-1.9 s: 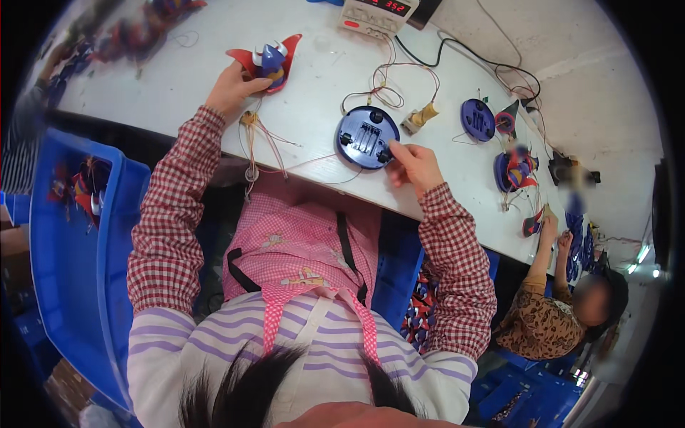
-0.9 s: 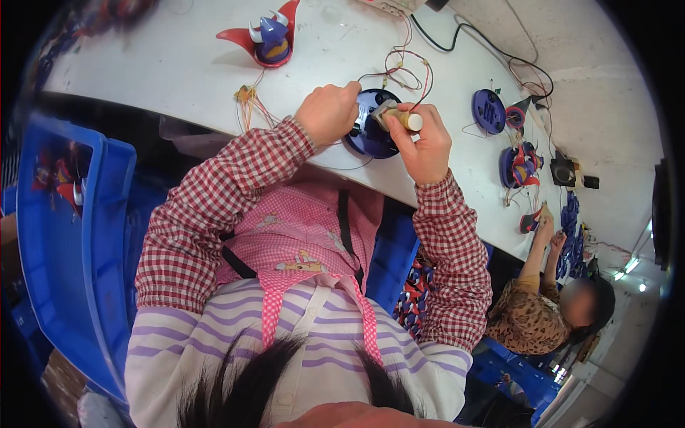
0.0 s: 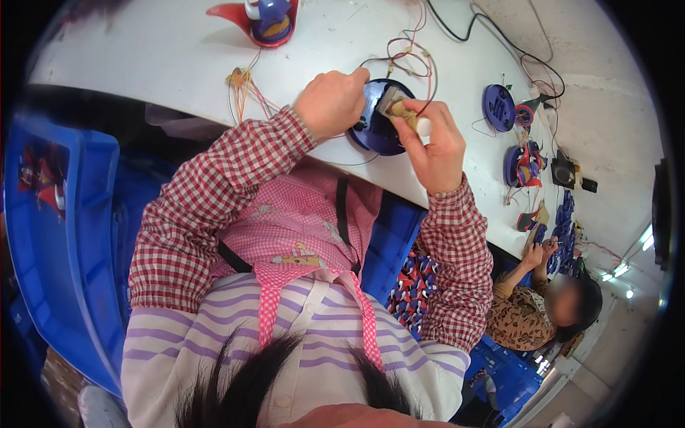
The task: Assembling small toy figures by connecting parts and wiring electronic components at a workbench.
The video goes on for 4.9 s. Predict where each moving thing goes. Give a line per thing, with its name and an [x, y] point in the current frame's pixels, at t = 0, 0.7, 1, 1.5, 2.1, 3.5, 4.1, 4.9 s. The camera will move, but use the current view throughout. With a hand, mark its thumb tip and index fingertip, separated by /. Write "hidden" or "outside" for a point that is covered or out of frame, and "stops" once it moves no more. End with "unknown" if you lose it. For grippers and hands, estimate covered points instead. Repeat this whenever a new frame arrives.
wire harness with small circuit boards and speaker: [244, 93] [244, 93] [244, 93] [244, 93] [275, 119] [272, 110] [282, 102] [284, 98]
left hand: [360, 90]/[361, 80] [363, 90]/[364, 82] [304, 72]/[298, 52] [249, 173]/[238, 146] [270, 179]/[277, 151] [267, 132]/[262, 123] [255, 81]/[264, 63] [258, 77]/[259, 65]
right hand: [398, 121]/[408, 104] [389, 123]/[395, 114] [410, 135]/[424, 122] [283, 192]/[283, 173] [282, 175]/[286, 155] [310, 150]/[311, 136] [324, 139]/[321, 124] [321, 132]/[317, 120]

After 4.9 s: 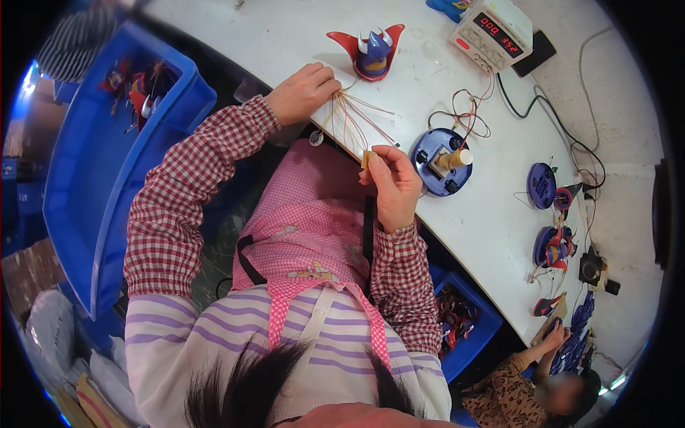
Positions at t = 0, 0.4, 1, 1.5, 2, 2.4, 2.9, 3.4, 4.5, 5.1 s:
wire harness with small circuit boards and speaker: [351, 120] [351, 115] [349, 114] [342, 118] [338, 120] [334, 121] [330, 121] [332, 122] [330, 135] [323, 129]
left hand: [334, 97]/[338, 88] [330, 92]/[337, 82] [325, 90]/[333, 82] [312, 95]/[327, 81] [298, 129]/[292, 111] [316, 159]/[310, 149] [331, 167]/[332, 178] [332, 171]/[331, 176] [307, 134]/[319, 130] [301, 136]/[306, 130]
right hand: [374, 158]/[373, 148] [379, 152]/[377, 143] [376, 149]/[373, 141] [370, 154]/[371, 140] [363, 164]/[366, 148] [357, 165]/[357, 151] [344, 176]/[348, 165] [344, 175]/[349, 164] [334, 90]/[337, 86] [328, 88]/[333, 82]

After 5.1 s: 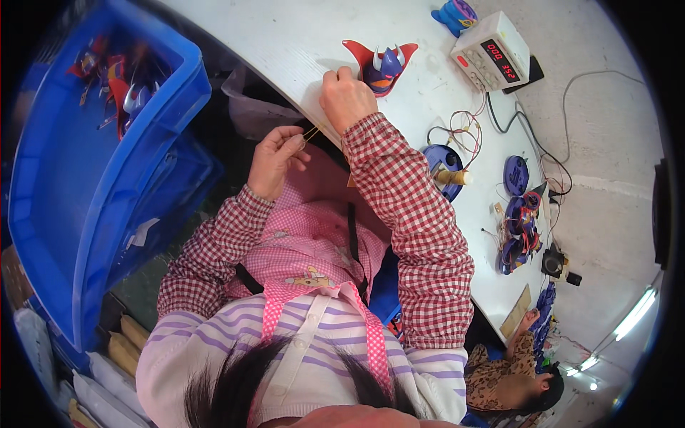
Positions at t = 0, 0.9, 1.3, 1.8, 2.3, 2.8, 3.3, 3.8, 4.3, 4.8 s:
round blue toy base: [442, 172] [442, 172] [442, 172] [442, 172] [442, 172] [442, 172] [442, 172] [442, 172] [460, 183] [478, 190]
wired test plug with tan handle: [452, 178] [452, 178] [452, 178] [452, 178] [452, 178] [452, 178] [452, 178] [452, 178] [434, 172] [461, 180]
wire harness with small circuit boards and speaker: [316, 131] [345, 134] [344, 121] [348, 122] [348, 117] [347, 110] [346, 109] [346, 117] [362, 137] [362, 137]
left hand: [296, 138]/[299, 131] [310, 146]/[317, 143] [324, 149]/[321, 148] [326, 153]/[321, 145] [326, 154]/[321, 148] [322, 168]/[317, 162] [325, 166]/[319, 161] [315, 148]/[310, 143] [409, 205]/[433, 141] [419, 198]/[429, 138]
right hand: [329, 90]/[333, 85] [344, 187]/[358, 173] [332, 169]/[340, 161] [335, 172]/[341, 163] [339, 172]/[343, 167] [333, 183]/[339, 172] [335, 181]/[340, 172] [326, 169]/[337, 158] [429, 179]/[455, 166] [473, 181]/[478, 180]

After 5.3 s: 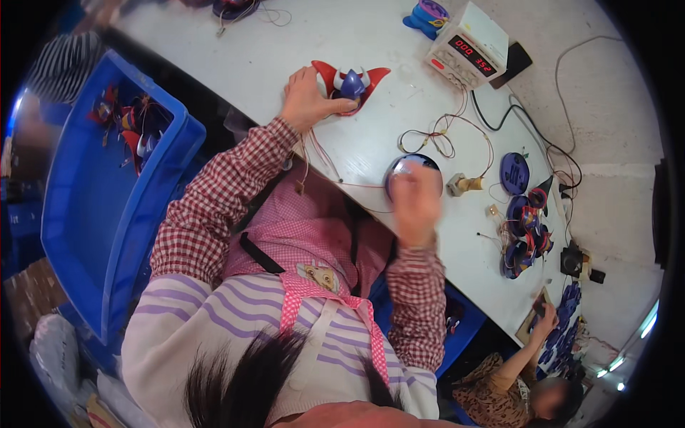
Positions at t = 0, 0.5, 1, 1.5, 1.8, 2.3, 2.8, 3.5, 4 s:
purple horned toy head with red collar: [349, 88] [351, 96] [404, 186] [343, 243] [71, 157] [66, 189] hidden hidden hidden
round blue toy base: [413, 178] [413, 178] [417, 243] [304, 336] hidden hidden hidden hidden hidden
wire harness with small circuit boards and speaker: [309, 158] [287, 165] [375, 219] [338, 242] [283, 194] [204, 122] [158, 77] stops
purple horned toy head with red collar: [538, 196] [538, 196] [538, 196] [538, 196] [538, 196] [538, 196] [538, 196] [538, 196] [534, 247]
round blue toy base: [515, 173] [515, 173] [515, 173] [515, 173] [515, 173] [515, 173] [515, 173] [508, 216] [495, 215]
left hand: [350, 108]/[324, 80] [358, 100]/[349, 82] [393, 179]/[398, 148] [356, 232]/[373, 194] [57, 182]/[64, 153] [64, 184]/[65, 181] [44, 190]/[33, 191] [529, 245]/[538, 225] [505, 224]/[501, 210]
right hand: [401, 174]/[415, 162] [298, 141]/[314, 128] [419, 201]/[438, 201] [403, 234]/[425, 209] outside outside outside [508, 349]/[508, 341] [546, 262]/[562, 259]

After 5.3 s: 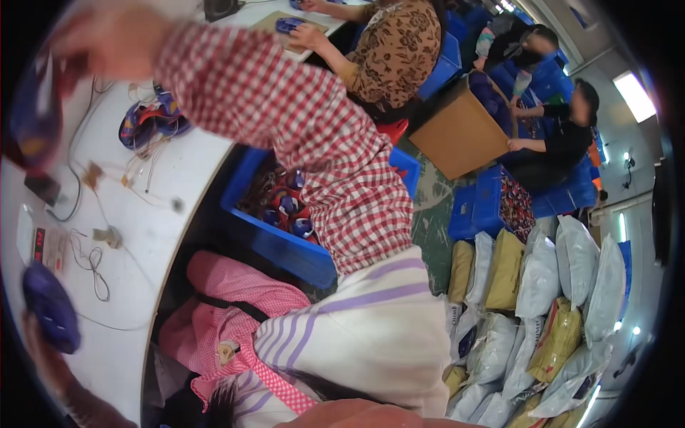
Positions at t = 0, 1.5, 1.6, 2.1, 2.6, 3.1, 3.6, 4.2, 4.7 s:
wired test plug with tan handle: [108, 236] [108, 236] [93, 229] [46, 201] [31, 232] [37, 262] [40, 263] [37, 270] [44, 273]
purple horned toy head with red collar: [37, 112] [42, 311] stops
round blue toy base: [51, 307] [33, 266] [36, 261] [42, 260] [45, 260] [49, 257] [50, 253] [45, 264] [51, 269]
small green and tan circuit board with wires: [64, 263] [64, 263] [64, 263] [64, 263] [64, 263] [64, 263] [64, 263] [70, 267] [64, 279]
left hand: [33, 312]/[32, 297] [33, 274]/[29, 272] [37, 266]/[32, 264] [44, 273]/[45, 275] [45, 275]/[45, 277] [47, 270]/[47, 270] [47, 267]/[47, 267] [61, 277]/[54, 276] [53, 296]/[54, 292]

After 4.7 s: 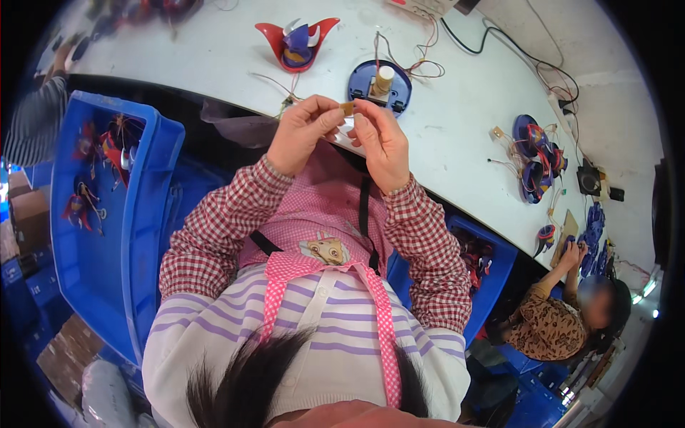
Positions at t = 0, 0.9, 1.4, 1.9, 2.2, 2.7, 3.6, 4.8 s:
small green and tan circuit board with wires: [347, 109] [327, 164] [307, 144] [290, 114] [290, 115] [287, 115] [291, 115] hidden
left hand: [336, 113]/[341, 111] [309, 166]/[313, 166] [266, 133]/[260, 126] [261, 104]/[253, 96] [255, 103]/[248, 95] [248, 106]/[235, 102] [258, 107]/[246, 102] [267, 117]/[264, 110]
right hand: [356, 123]/[356, 108] [326, 177]/[323, 155] [317, 169]/[322, 159] [302, 133]/[305, 128] [306, 132]/[307, 127] [306, 135]/[305, 126] [305, 136]/[305, 125] [305, 140]/[308, 135]

